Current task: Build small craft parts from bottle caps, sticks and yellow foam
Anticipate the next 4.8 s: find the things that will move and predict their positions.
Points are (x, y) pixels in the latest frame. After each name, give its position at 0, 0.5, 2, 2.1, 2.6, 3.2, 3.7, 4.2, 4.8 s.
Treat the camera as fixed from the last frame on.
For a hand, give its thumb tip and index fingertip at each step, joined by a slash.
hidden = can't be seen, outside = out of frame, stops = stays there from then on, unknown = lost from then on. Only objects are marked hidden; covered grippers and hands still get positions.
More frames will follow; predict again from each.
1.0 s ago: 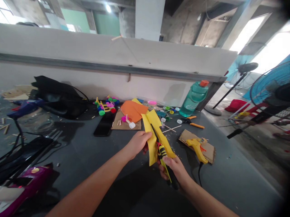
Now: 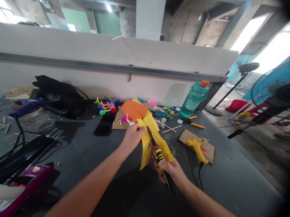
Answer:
yellow and black shears: (159, 157) (160, 157) (160, 157) (160, 157) (162, 155) (167, 147) (156, 162) stops
straight yellow foam strip: (146, 145) (147, 146) (147, 146) (147, 146) (148, 152) (134, 128) (145, 139) (158, 144) (149, 103)
notched yellow foam strip: (159, 139) (160, 137) (161, 137) (162, 137) (147, 134) stops
left hand: (146, 128)/(144, 133) (149, 130)/(149, 132) (148, 129)/(149, 131) (149, 129)/(149, 131) (151, 131)/(150, 132) (129, 114)/(128, 112) (142, 121)/(140, 120) (144, 129)/(143, 132) (138, 129)/(139, 132)
right hand: (159, 161)/(156, 160) (161, 160)/(158, 159) (161, 161)/(157, 160) (160, 161)/(157, 161) (161, 161)/(157, 157) (167, 153)/(169, 142) (167, 153)/(164, 152) (168, 147)/(167, 148) (158, 106)/(157, 107)

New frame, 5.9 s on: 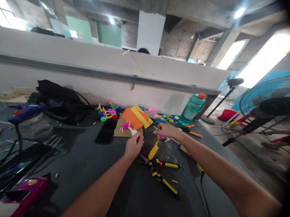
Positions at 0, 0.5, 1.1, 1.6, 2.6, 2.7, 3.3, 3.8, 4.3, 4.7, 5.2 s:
notched yellow foam strip: (155, 149) (169, 149) (188, 159) (188, 158) (189, 143) (191, 149) (177, 148) (147, 128) (148, 137) (151, 137) (171, 157)
short wooden stick: hidden hidden hidden (149, 143) (149, 143) (149, 143) (149, 143) (149, 143) (149, 143) (149, 143) (171, 161)
left hand: (143, 137)/(144, 140) (144, 138)/(144, 142) (149, 140)/(151, 140) (167, 155)/(161, 161) (156, 141)/(154, 138) (165, 146)/(164, 154) (160, 141)/(159, 141) (142, 125)/(140, 123) (142, 144)/(140, 143) (145, 144)/(141, 146) (170, 165)/(168, 166)
right hand: (155, 132)/(159, 129) (164, 130)/(160, 129) (179, 152)/(178, 152) (182, 151)/(182, 154) (186, 149)/(183, 153) (183, 155)/(178, 150) (179, 160)/(171, 157) (176, 180)/(176, 177) (178, 157)/(175, 159) (177, 157)/(174, 157) (170, 163)/(169, 165)

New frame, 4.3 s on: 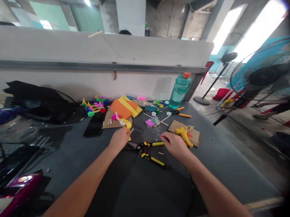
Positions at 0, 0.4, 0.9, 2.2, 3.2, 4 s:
notched yellow foam strip: (126, 124) (129, 123) (145, 140) (136, 137) stops
short wooden stick: (132, 130) (132, 130) (151, 142) (151, 138) (148, 138) (149, 140)
left hand: (130, 132)/(128, 131) (132, 131)/(129, 134) (152, 146)/(152, 147) (148, 139)/(149, 141) (150, 141)/(150, 142) (147, 139)/(147, 139)
right hand: (162, 138)/(160, 140) (162, 138)/(159, 139) (152, 144)/(152, 146) (153, 141)/(149, 140) (154, 141)/(150, 140) (151, 142)/(151, 143)

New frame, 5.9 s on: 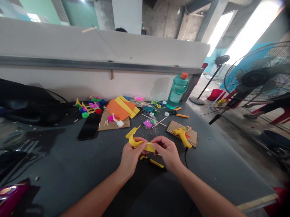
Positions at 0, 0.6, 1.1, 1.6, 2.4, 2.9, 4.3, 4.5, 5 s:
notched yellow foam strip: (135, 141) (138, 142) (147, 153) (148, 152) (147, 151) (151, 151) (147, 153) (147, 150) (136, 151)
left hand: (147, 143)/(145, 142) (123, 128)/(118, 124) (151, 150)/(153, 149) (153, 146)/(151, 150) (149, 146)/(149, 146) (146, 148)/(151, 151) (149, 147)/(147, 152) (148, 148)/(146, 151) (145, 146)/(141, 149)
right hand: (152, 145)/(151, 143) (157, 142)/(153, 141) (154, 147)/(149, 148) (152, 144)/(152, 145) (154, 144)/(153, 144) (152, 144)/(153, 146) (153, 145)/(151, 148) (154, 144)/(151, 147) (155, 142)/(153, 145)

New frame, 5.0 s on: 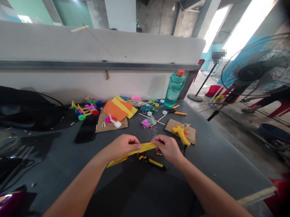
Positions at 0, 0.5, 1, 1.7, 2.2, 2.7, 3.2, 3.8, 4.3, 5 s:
notched yellow foam strip: (134, 152) (129, 158) (126, 164) (125, 165) (125, 168) (125, 166) (127, 162) (132, 159) (132, 159) (134, 177)
left hand: (143, 146)/(139, 150) (142, 152)/(140, 154) (148, 145)/(146, 151) (148, 147)/(145, 153) (148, 146)/(147, 151) (146, 145)/(145, 152) (147, 146)/(145, 151) (147, 144)/(146, 148) (148, 145)/(145, 149) (150, 147)/(149, 149)
right hand: (153, 142)/(151, 144) (151, 145)/(148, 148) (156, 136)/(150, 139) (152, 142)/(151, 146) (152, 143)/(151, 147) (151, 144)/(149, 143) (151, 143)/(150, 145) (152, 142)/(148, 142) (152, 142)/(149, 142) (150, 143)/(148, 144)

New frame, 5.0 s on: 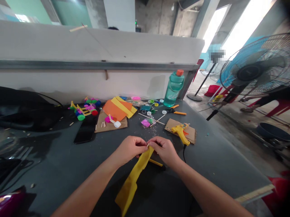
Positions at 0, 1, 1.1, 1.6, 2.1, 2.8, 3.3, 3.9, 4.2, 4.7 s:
notched yellow foam strip: (134, 177) (151, 129) (151, 126) (160, 131) (161, 136) (162, 135) (163, 135) (158, 134) stops
left hand: (149, 147)/(148, 149) (131, 127)/(128, 128) (132, 128)/(128, 129) (139, 134)/(136, 136) (149, 141)/(144, 142) (149, 142)/(150, 141) (150, 142)/(150, 143) (152, 144)/(151, 150) (151, 145)/(150, 149) (148, 140)/(149, 147)
right hand: (150, 143)/(148, 144) (170, 124)/(158, 128) (173, 124)/(161, 126) (148, 150)/(146, 136) (151, 140)/(152, 142) (153, 139)/(155, 143) (152, 139)/(154, 142) (151, 141)/(152, 145) stops

